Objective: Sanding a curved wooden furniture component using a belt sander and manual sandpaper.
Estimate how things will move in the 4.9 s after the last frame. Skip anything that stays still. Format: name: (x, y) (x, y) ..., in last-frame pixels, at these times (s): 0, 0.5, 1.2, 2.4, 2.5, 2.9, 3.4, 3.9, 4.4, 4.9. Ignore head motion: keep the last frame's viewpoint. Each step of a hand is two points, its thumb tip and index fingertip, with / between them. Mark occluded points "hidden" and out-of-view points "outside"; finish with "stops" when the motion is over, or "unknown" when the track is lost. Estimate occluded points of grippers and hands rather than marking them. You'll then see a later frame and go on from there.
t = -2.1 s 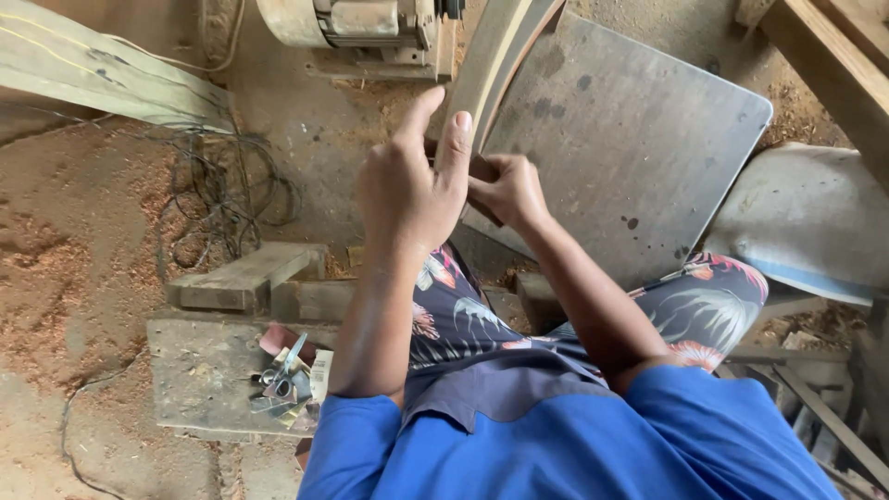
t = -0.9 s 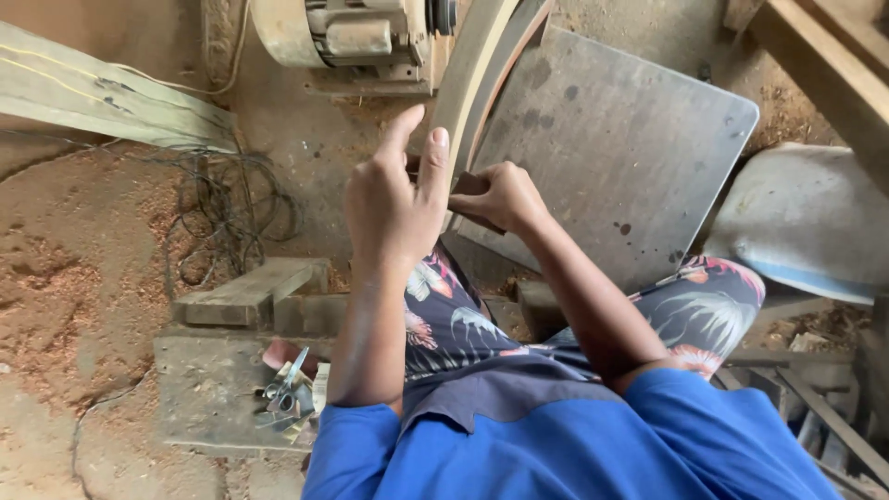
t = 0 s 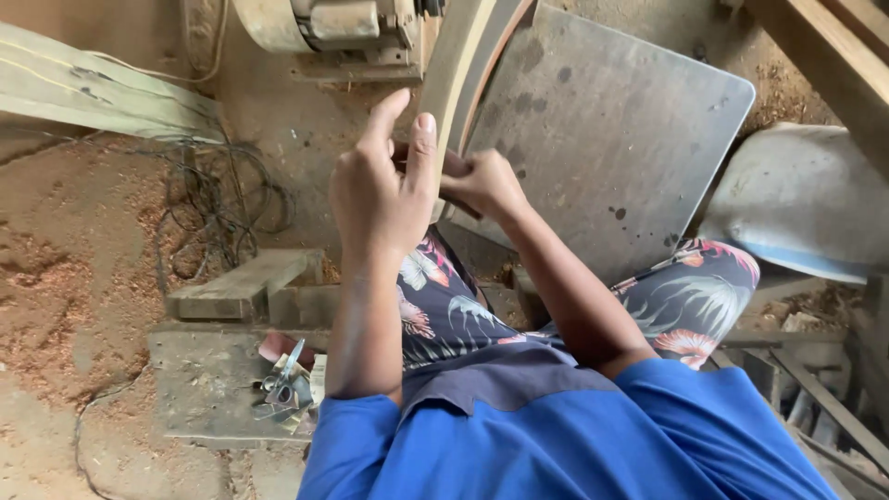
folded brown sandpaper: (454, 175) (465, 195) (465, 186) (458, 147) (464, 180) (470, 186) (465, 137) (468, 157) (471, 171) (472, 114)
left hand: (429, 118)/(412, 90) (430, 130)/(415, 103) (424, 122)/(396, 88) (430, 116)/(407, 86) (428, 118)/(405, 90) (427, 113)/(405, 83) (431, 115)/(400, 82) (430, 110)/(401, 79) (426, 110)/(396, 77) (412, 115)/(416, 75)
right hand: (432, 180)/(466, 187) (441, 187)/(464, 204) (446, 177)/(452, 197) (430, 151)/(455, 169) (436, 172)/(459, 190) (446, 172)/(465, 195) (446, 145)/(463, 171) (450, 156)/(464, 177) (452, 161)/(468, 181) (442, 122)/(463, 143)

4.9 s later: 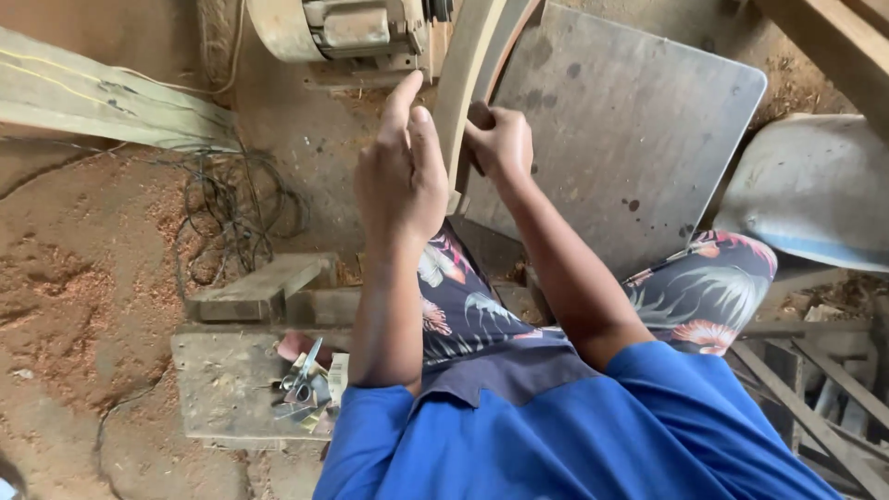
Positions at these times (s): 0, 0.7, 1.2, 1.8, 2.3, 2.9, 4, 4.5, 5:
folded brown sandpaper: (478, 121) (480, 137) (476, 120) (482, 174) (478, 170) (480, 116) (481, 162) (481, 120) (484, 101)
left hand: (423, 118)/(425, 82) (419, 132)/(423, 92) (424, 130)/(421, 87) (421, 133)/(384, 76) (420, 135)/(388, 81) (424, 131)/(391, 74) (433, 125)/(403, 70) (429, 127)/(398, 71) (427, 117)/(392, 68)
right hand: (449, 128)/(470, 149) (456, 134)/(475, 153) (448, 121)/(464, 139) (463, 164)/(470, 174) (460, 156)/(470, 174) (461, 114)/(473, 127) (454, 144)/(468, 168) (461, 116)/(475, 137) (464, 98)/(473, 116)

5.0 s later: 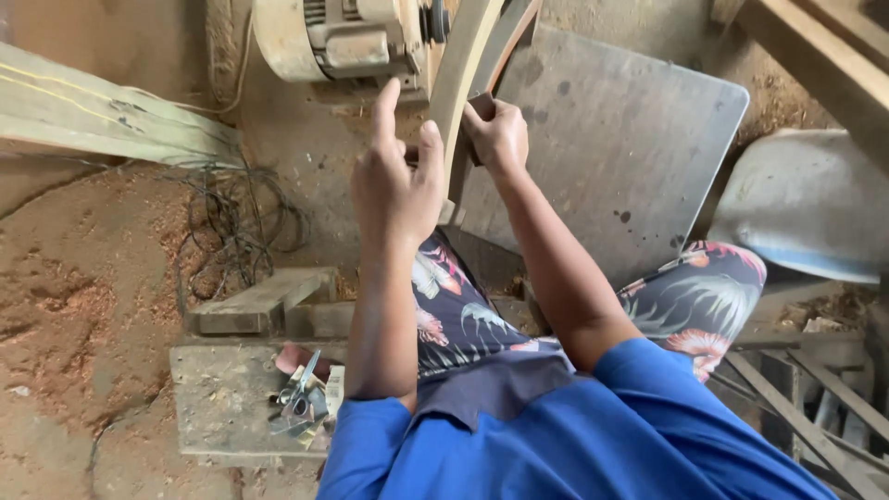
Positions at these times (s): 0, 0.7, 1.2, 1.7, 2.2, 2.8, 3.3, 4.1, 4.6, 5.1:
curved wooden furniture frame: (463, 72) (456, 69) (463, 70) (466, 56) (467, 64) (472, 49) (468, 59) (467, 59) (468, 62) (461, 51)
folded brown sandpaper: (479, 112) (474, 167) (485, 136) (482, 115) (487, 92) (475, 135) (488, 154) (487, 99) (492, 101) (495, 94)
left hand: (422, 126)/(389, 79) (428, 130)/(401, 84) (435, 134)/(404, 92) (433, 135)/(406, 88) (432, 133)/(406, 87) (434, 131)/(407, 85) (430, 131)/(404, 91) (438, 132)/(410, 91) stops
right hand: (459, 110)/(469, 127) (458, 148)/(470, 171) (464, 126)/(477, 148) (461, 107)/(475, 130) (464, 89)/(477, 109) (449, 118)/(468, 137) (466, 136)/(478, 156) (465, 95)/(481, 117) (466, 89)/(479, 112) (476, 74)/(488, 103)

